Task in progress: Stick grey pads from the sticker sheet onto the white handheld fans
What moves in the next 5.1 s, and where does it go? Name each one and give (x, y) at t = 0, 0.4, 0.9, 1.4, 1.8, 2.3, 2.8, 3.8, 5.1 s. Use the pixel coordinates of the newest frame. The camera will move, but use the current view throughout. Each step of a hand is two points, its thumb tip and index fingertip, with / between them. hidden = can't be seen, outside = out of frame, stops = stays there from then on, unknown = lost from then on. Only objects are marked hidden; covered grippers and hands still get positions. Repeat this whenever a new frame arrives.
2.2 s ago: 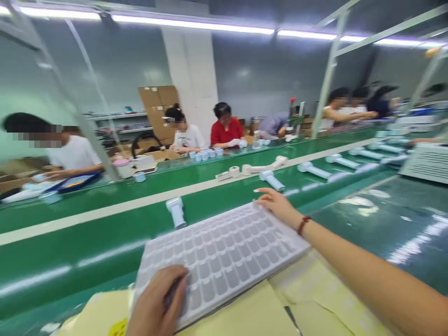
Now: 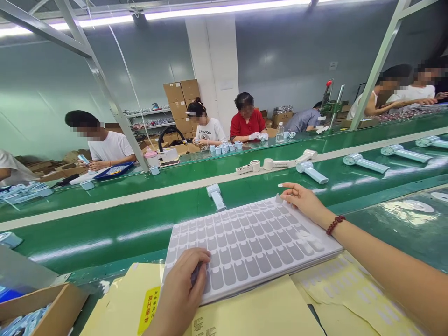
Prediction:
left hand: (202, 264)/(209, 266) (204, 265)/(210, 267) (204, 265)/(211, 266) (205, 264)/(211, 264) (205, 265)/(211, 264) (205, 264)/(211, 265) (205, 264)/(211, 265) (210, 261)/(195, 281) unknown

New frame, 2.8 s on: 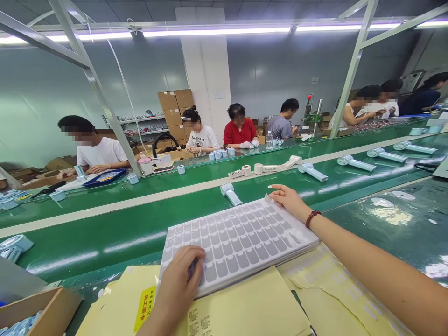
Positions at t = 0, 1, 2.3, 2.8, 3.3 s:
grey sticker pad: (267, 199) (267, 197) (270, 200) (270, 195) (270, 190)
left hand: (200, 260)/(205, 262) (204, 257)/(190, 278) unknown

